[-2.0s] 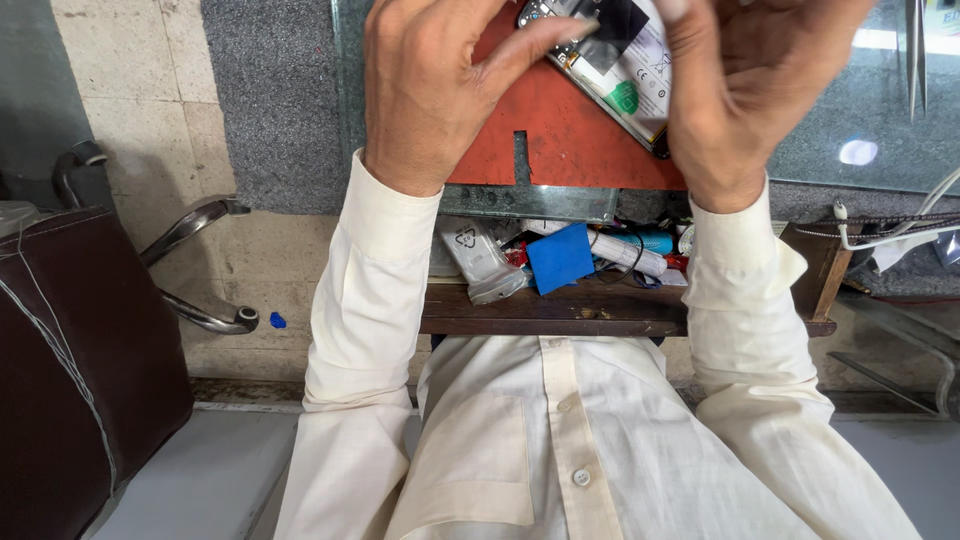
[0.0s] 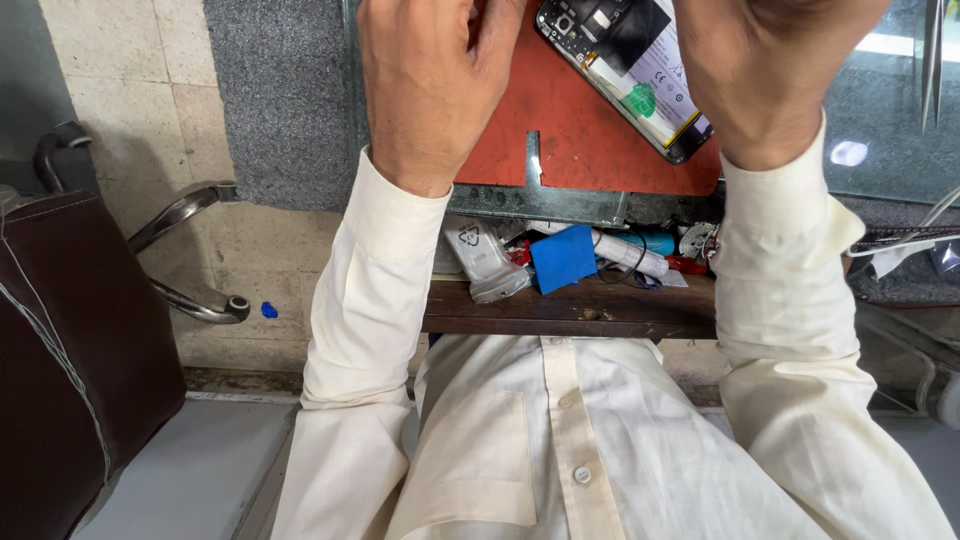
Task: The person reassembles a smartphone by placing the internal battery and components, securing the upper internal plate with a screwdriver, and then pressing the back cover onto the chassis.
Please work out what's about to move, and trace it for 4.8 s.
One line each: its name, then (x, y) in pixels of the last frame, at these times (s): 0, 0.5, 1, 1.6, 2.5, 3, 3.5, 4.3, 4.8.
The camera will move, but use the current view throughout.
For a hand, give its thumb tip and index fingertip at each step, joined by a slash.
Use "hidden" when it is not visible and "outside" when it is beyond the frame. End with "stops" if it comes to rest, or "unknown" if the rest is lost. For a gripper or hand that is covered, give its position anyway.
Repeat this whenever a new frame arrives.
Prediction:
smartphone chassis with battery: (630, 67) (630, 67) (630, 67) (630, 67) (630, 70) (615, 85) (597, 74) stops
left hand: outside/(477, 25) outside/(479, 24) outside/(487, 11) outside (618, 143)/outside (624, 69)/outside (616, 9)/outside (674, 157)/(629, 142) (538, 120)/(519, 104)

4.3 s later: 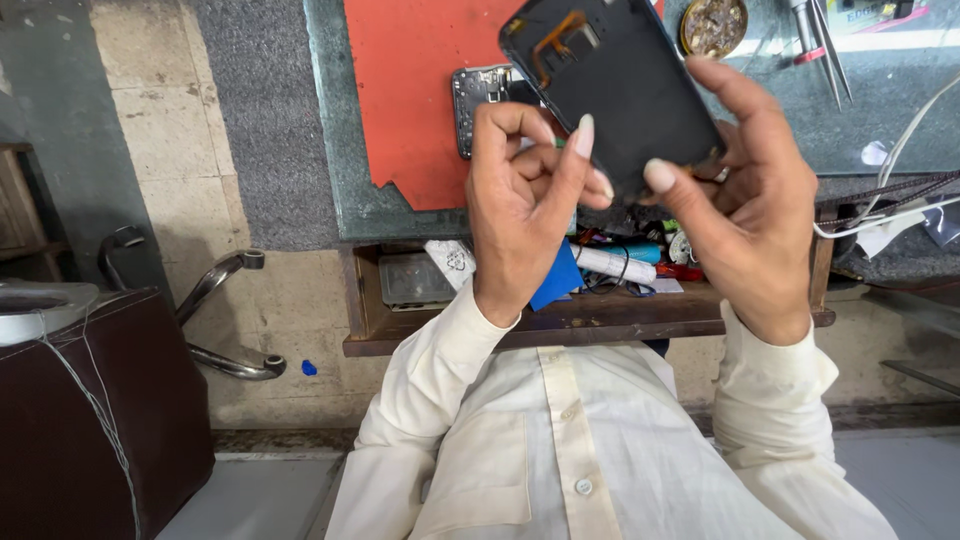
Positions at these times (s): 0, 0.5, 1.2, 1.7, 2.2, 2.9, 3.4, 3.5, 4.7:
blue phone back cover: (612, 83) (606, 82) (583, 31) (566, 30) (540, 24) (512, 28) stops
left hand: (586, 144)/(547, 138) (459, 129)/(443, 119) (492, 86)/(470, 50) (470, 54)/(463, 36) (463, 62)/(462, 43) (465, 61)/(463, 41) (468, 69)/(464, 55) stops
right hand: (672, 157)/(714, 63) (708, 106)/(678, 77) (705, 61)/(679, 35) (690, 32)/(677, 25) (599, 85)/(575, 52) (569, 93)/(505, 52) (555, 79)/(506, 53) (554, 80)/(506, 53) (564, 71)/(511, 56)

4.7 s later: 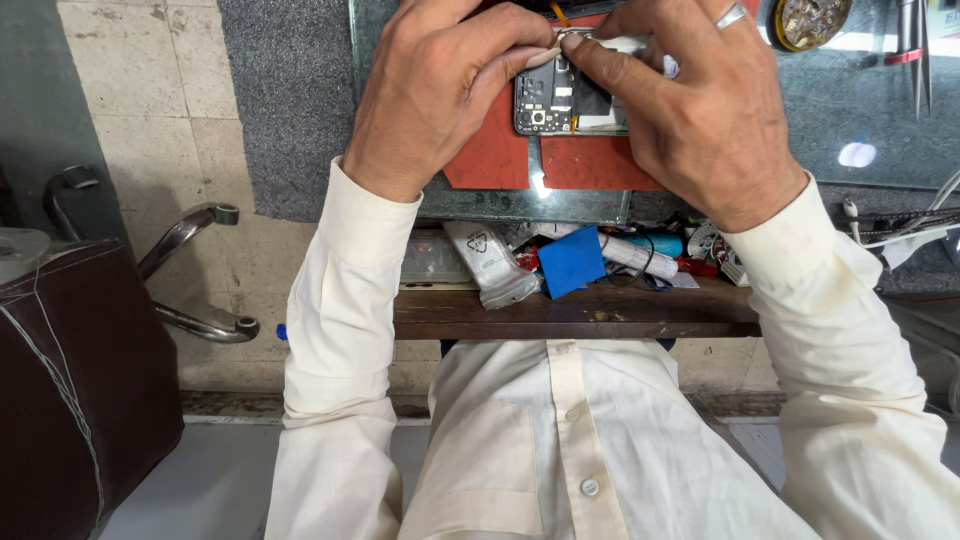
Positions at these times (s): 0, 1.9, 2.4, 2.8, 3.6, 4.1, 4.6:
blue phone back cover: (593, 8) (641, 109) (636, 97) (632, 86) (624, 78) (631, 67) (626, 77)
left hand: (536, 53)/(533, 40) (553, 165)/(559, 65) (550, 165)/(575, 57) (553, 147)/(567, 41) (546, 136)/(544, 13) (528, 148)/(519, 20) (534, 149)/(522, 22)
right hand: (643, 69)/(590, 45) (690, 172)/(739, 83) (676, 166)/(732, 83) (682, 152)/(725, 68) (681, 146)/(718, 58) (704, 145)/(759, 58) (694, 143)/(748, 52)

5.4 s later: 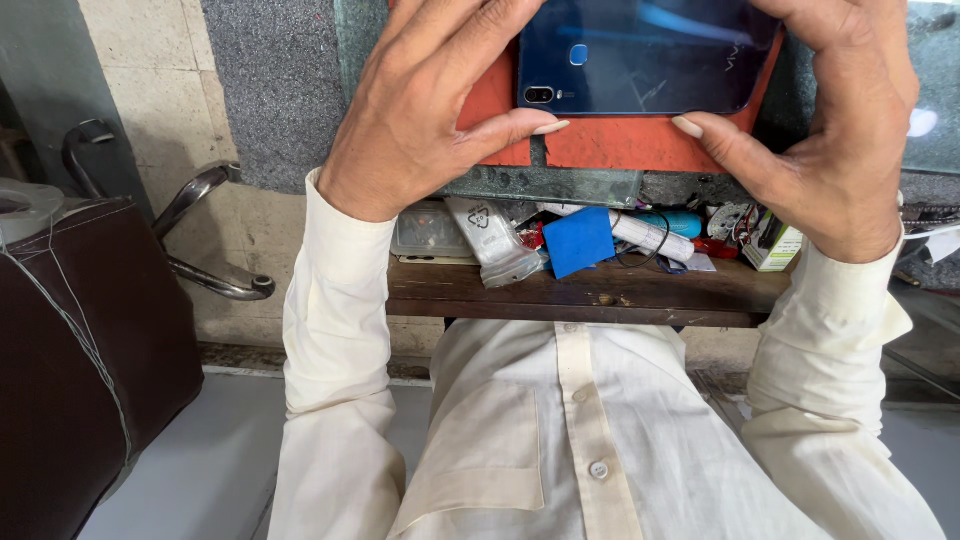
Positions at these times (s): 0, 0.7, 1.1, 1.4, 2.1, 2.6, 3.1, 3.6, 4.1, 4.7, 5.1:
smartphone chassis with battery: (630, 112) (632, 110) (624, 111) (623, 105) (615, 118) (612, 122) (626, 127) (649, 123) (613, 116) (706, 82) (707, 88)
blue phone back cover: (642, 57) (647, 58) (642, 56) (637, 56) (637, 69) (637, 72) (653, 76) (675, 73) (670, 97) (805, 121) (802, 121)
left hand: (533, 132)/outside (542, 127)/(565, 19) (545, 173)/(574, 64) (543, 125)/outside (548, 127)/(568, 4) (560, 130)/(580, 12) (613, 141)/outside (652, 142)/(699, 7) (625, 151)/(703, 15) (709, 177)/(754, 98) (718, 148)/(742, 88)
right hand: (722, 127)/(769, 36) (712, 125)/(778, 33) (699, 130)/(785, 28) (701, 131)/(780, 35) (709, 127)/(756, 39) (696, 148)/(761, 43) (717, 149)/(760, 57) (719, 143)/(761, 52) (714, 166)/(772, 71) (818, 152)/(882, 98) (826, 158)/(887, 116)

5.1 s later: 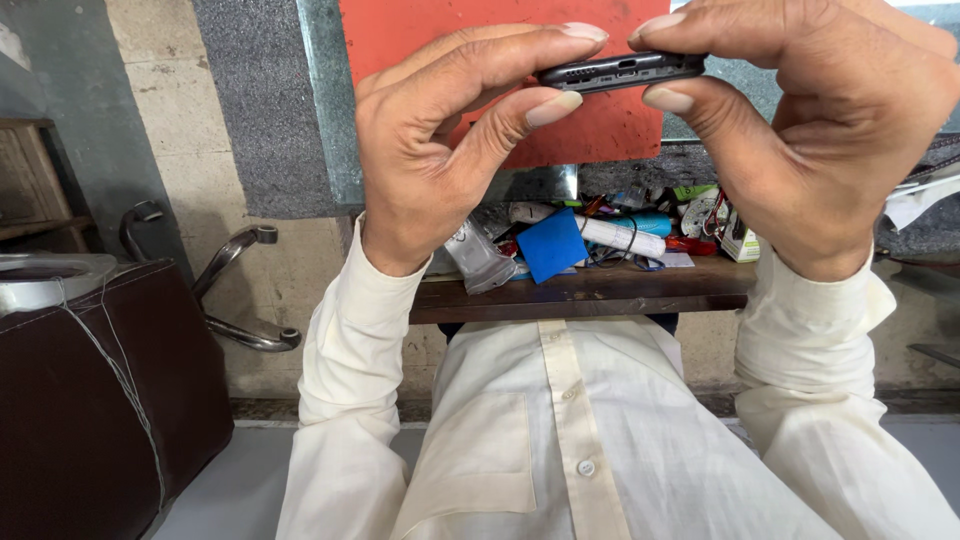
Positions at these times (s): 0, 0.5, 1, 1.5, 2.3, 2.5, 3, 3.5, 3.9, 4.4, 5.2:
smartphone chassis with battery: (621, 77) (617, 94) (613, 92) (613, 54) (561, 73) (566, 79) (589, 65) (639, 85) (651, 78) (666, 124) (582, 75)
blue phone back cover: (621, 63) (617, 82) (613, 85) (613, 45) (561, 62) (566, 73) (589, 59) (640, 79) (652, 72) (666, 118) (582, 71)
left hand: (560, 97)/(563, 45) (560, 89)/(562, 73) (562, 79)/(564, 69) (592, 71)/(587, 17) (499, 83)/(489, 47) (526, 87)/(524, 54) (535, 81)/(531, 47) (593, 103)/(611, 61) (597, 90)/(600, 54) (638, 141)/(646, 98) (556, 78)/(558, 53)
right hand: (663, 93)/(683, 44) (665, 85)/(680, 52) (666, 75)/(682, 58) (676, 57)/(669, 41) (629, 68)/(621, 42) (634, 79)/(609, 52) (636, 84)/(648, 46) (674, 78)/(677, 73) (689, 91)/(713, 51) (691, 99)/(699, 86) (635, 83)/(607, 52)

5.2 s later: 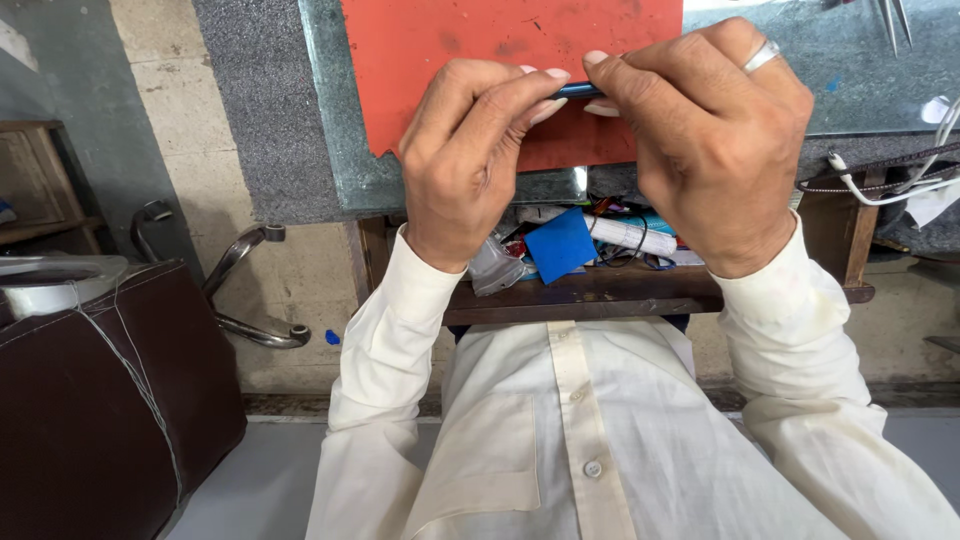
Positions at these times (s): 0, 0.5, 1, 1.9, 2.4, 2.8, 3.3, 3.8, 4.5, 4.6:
smartphone chassis with battery: (579, 93) (625, 87) (639, 94) (649, 98) (636, 85) (623, 92) (595, 114) (521, 67) (570, 64) (572, 63)
blue phone back cover: (579, 89) (625, 81) (639, 89) (650, 93) (637, 78) (623, 87) (596, 96) (522, 51) (574, 56) (575, 55)
left hand: (553, 94)/(554, 72) (569, 100)/(570, 68) (603, 104)/(614, 81) (607, 96)/(639, 75) (594, 94)/(601, 61) (587, 91)/(601, 75) (567, 123)/(523, 48) (546, 67)/outside (587, 64)/outside (587, 59)/outside
right hand: (633, 99)/(604, 70) (683, 102)/(693, 66) (670, 87)/(674, 88) (660, 89)/(669, 88) (652, 96)/(668, 73) (644, 89)/(654, 80) (656, 105)/(654, 77) (606, 116)/(610, 93) (625, 119)/(623, 101) (624, 119)/(623, 101)

